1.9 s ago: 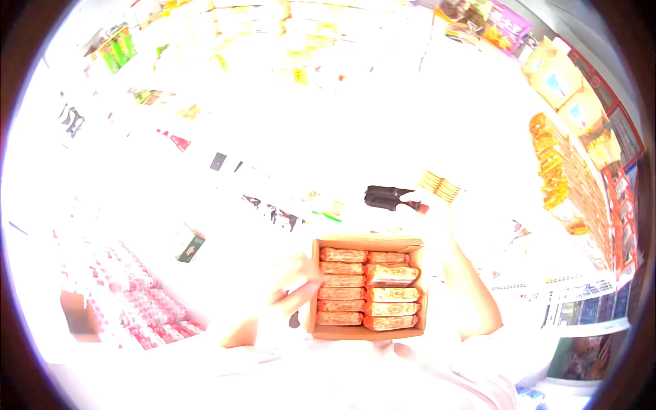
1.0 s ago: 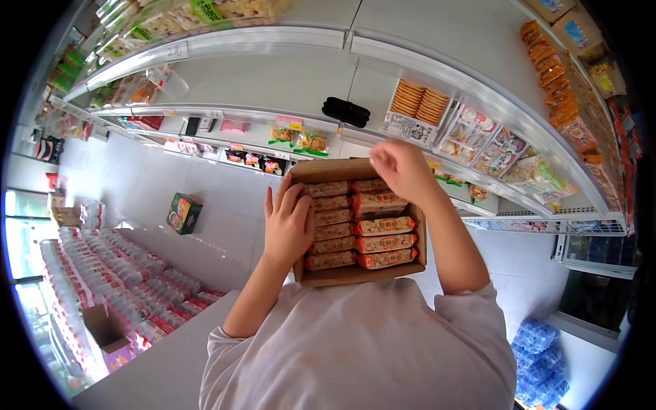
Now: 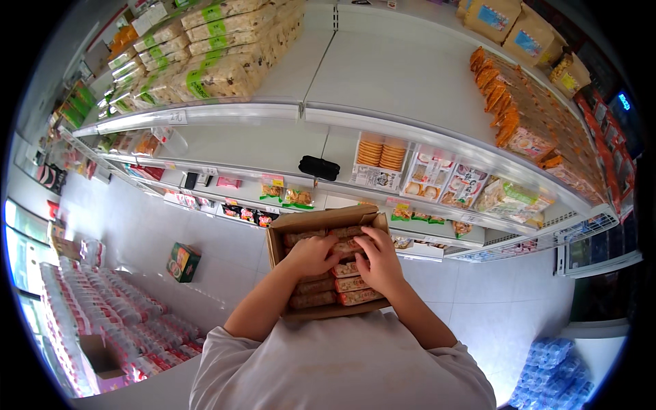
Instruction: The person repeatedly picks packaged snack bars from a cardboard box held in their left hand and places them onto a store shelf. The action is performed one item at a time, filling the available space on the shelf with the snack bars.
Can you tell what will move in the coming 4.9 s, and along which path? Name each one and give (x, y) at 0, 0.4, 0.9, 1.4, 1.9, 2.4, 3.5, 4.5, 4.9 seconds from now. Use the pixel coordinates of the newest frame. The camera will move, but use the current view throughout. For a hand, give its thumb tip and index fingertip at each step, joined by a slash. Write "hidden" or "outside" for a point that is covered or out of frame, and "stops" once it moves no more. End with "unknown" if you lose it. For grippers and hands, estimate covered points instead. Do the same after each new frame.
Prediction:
orange wrapped sachima snack bar: (348, 247) (343, 228) (362, 176) (348, 27) (330, 26) (325, 23) (320, 22) stops
orange wrapped sachima snack bar: (346, 270) (346, 270) (346, 270) (346, 270) (346, 270) (346, 270) (346, 270) (350, 271) (355, 219)
left hand: (337, 255)/(333, 244) (336, 250)/(327, 232) (329, 238)/(334, 224) (324, 85)/(317, 74) (328, 92)/(309, 91) (325, 92)/(307, 91) (324, 84)/(314, 78) (355, 223)/(361, 223) (341, 204)/(340, 198)
right hand: (361, 253)/(360, 241) (342, 269)/(356, 229) (371, 197)/(381, 166) (363, 34)/(364, 18) (346, 24)/(348, 13) (348, 22)/(349, 13) (352, 202)/(354, 201) (369, 269)/(362, 255) (392, 235)/(392, 220)

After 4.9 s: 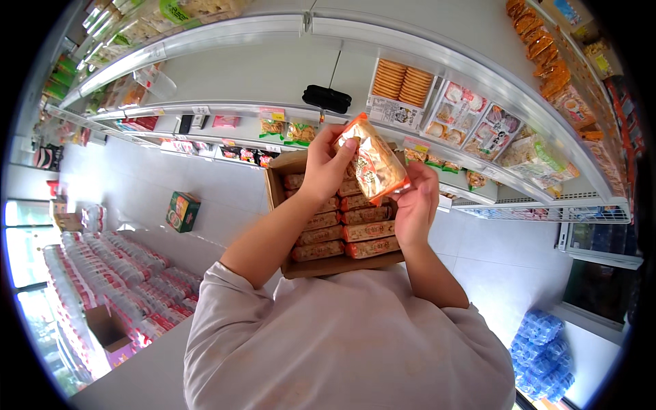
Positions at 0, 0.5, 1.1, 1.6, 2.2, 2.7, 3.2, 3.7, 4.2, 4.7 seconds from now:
orange wrapped sachima snack bar: (372, 159) (379, 171) (373, 166) (375, 166) (371, 171) (381, 100) outside outside outside outside
left hand: (354, 140)/(352, 133) (347, 135)/(344, 155) (340, 125)/(350, 143) (341, 130)/(338, 152) (339, 140)/(333, 160) (311, 130)/(319, 134) (321, 34)/outside (328, 37)/(307, 4) (328, 36)/(304, 3) (324, 33)/outside
right hand: (415, 182)/(414, 164) (416, 174)/(402, 172) (412, 171)/(403, 176) (418, 169)/(404, 172) (415, 171)/(401, 174) (407, 125)/(416, 91) outside outside outside outside

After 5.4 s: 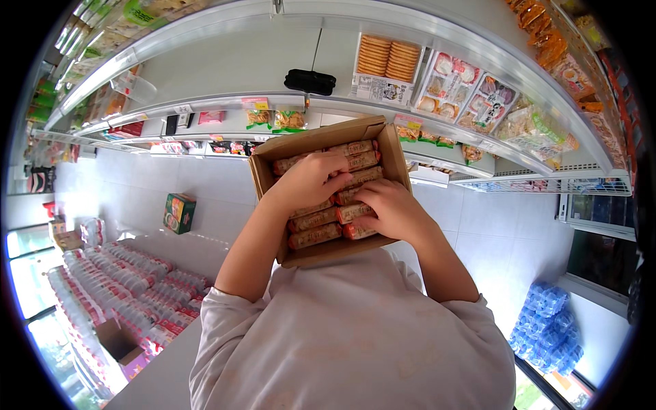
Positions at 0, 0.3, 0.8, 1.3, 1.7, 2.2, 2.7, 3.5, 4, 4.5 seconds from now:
orange wrapped sachima snack bar: (357, 212) (357, 196) (349, 177) (346, 165) (343, 162) (355, 161) (354, 165) (351, 171) (346, 164) (363, 80)
left hand: (347, 177)/(342, 175) (342, 168)/(339, 169) (338, 153)/(345, 145) (308, 132)/(325, 142) (305, 133)/(317, 146) (315, 137)/(316, 150) (315, 137)/(315, 155) (305, 140)/(310, 158) (303, 137)/(309, 158) (293, 127)/(287, 118)
right hand: (362, 217)/(359, 200) (365, 208)/(356, 192) (371, 182)/(364, 159) (388, 156)/(380, 155) (384, 156)/(381, 164) (399, 154)/(401, 155) (396, 147)/(389, 165) (399, 155)/(395, 164) (384, 160)/(389, 145) (395, 109)/(399, 71)

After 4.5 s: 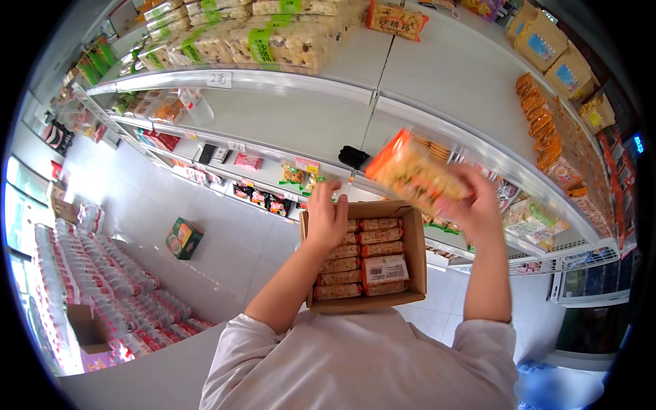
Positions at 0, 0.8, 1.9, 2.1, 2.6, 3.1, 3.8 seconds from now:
orange wrapped sachima snack bar: (418, 174) (396, 22) hidden hidden hidden hidden hidden
orange wrapped sachima snack bar: (385, 270) (385, 270) (385, 270) (379, 270) (398, 245) (389, 235) (389, 235)
left hand: (343, 196)/(340, 187) (357, 207)/(354, 205) (372, 226)/(372, 224) (373, 234)/(371, 232) (372, 219)/(378, 224) (366, 211)/(364, 212) (353, 204)/(353, 214)
right hand: (436, 200)/(441, 171) (415, 30)/(423, 12) (391, 249)/(387, 237) (385, 285)/(379, 260) (385, 270)/(400, 228) (411, 237)/(408, 238) (417, 239)/(416, 252)

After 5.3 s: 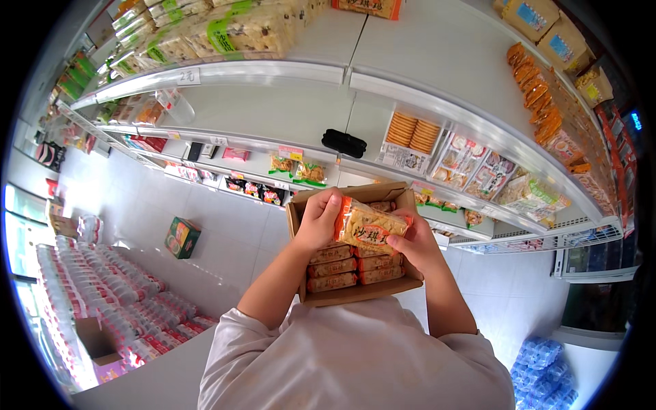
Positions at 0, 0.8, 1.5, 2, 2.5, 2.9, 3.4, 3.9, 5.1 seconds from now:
orange wrapped sachima snack bar: (372, 228) (395, 10) outside (384, 24) hidden hidden hidden hidden hidden
orange wrapped sachima snack bar: (375, 221) (375, 221) (375, 221) (375, 221) (372, 223) (372, 220) (370, 231) (372, 262) (368, 219)
left hand: (336, 192)/(338, 210) (353, 202)/(354, 200) (351, 203)/(351, 200) (346, 198)/(348, 192) (343, 197)/(346, 191) (343, 199)/(344, 192) (349, 199)/(359, 193) (361, 231)/(359, 230) (335, 193)/(339, 201)
right hand: (391, 233)/(392, 214) (411, 21)/(421, 13) (391, 9)/outside (372, 202)/(376, 201) (366, 233)/(360, 222) (357, 231)/(356, 216) (386, 236)/(379, 224) (380, 250)/(376, 239) (402, 214)/(391, 214)

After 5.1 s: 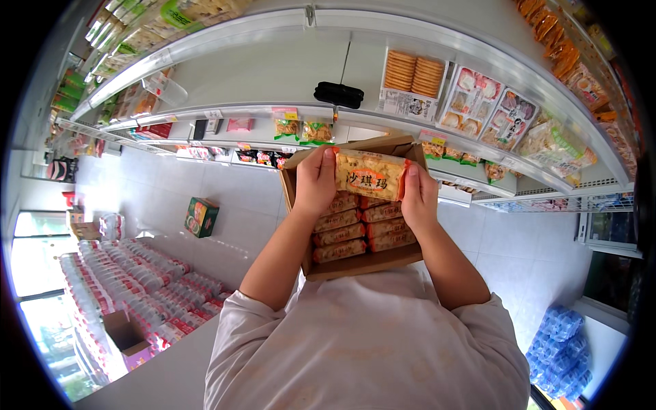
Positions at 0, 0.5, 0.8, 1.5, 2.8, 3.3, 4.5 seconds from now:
orange wrapped sachima snack bar: (371, 174) (376, 178) (376, 175) (376, 171) (375, 173) (378, 171) outside
left hand: (330, 149)/(337, 157) (329, 154)/(337, 169) (333, 152)/(342, 166) (333, 149)/(338, 167) (331, 152)/(333, 166) (332, 157)/(335, 168) (349, 155)/(342, 144)
right hand: (407, 166)/(397, 167) (415, 167)/(405, 171) (419, 164)/(406, 163) (417, 164)/(409, 159) (417, 166)/(409, 161) (417, 158)/(407, 161) outside

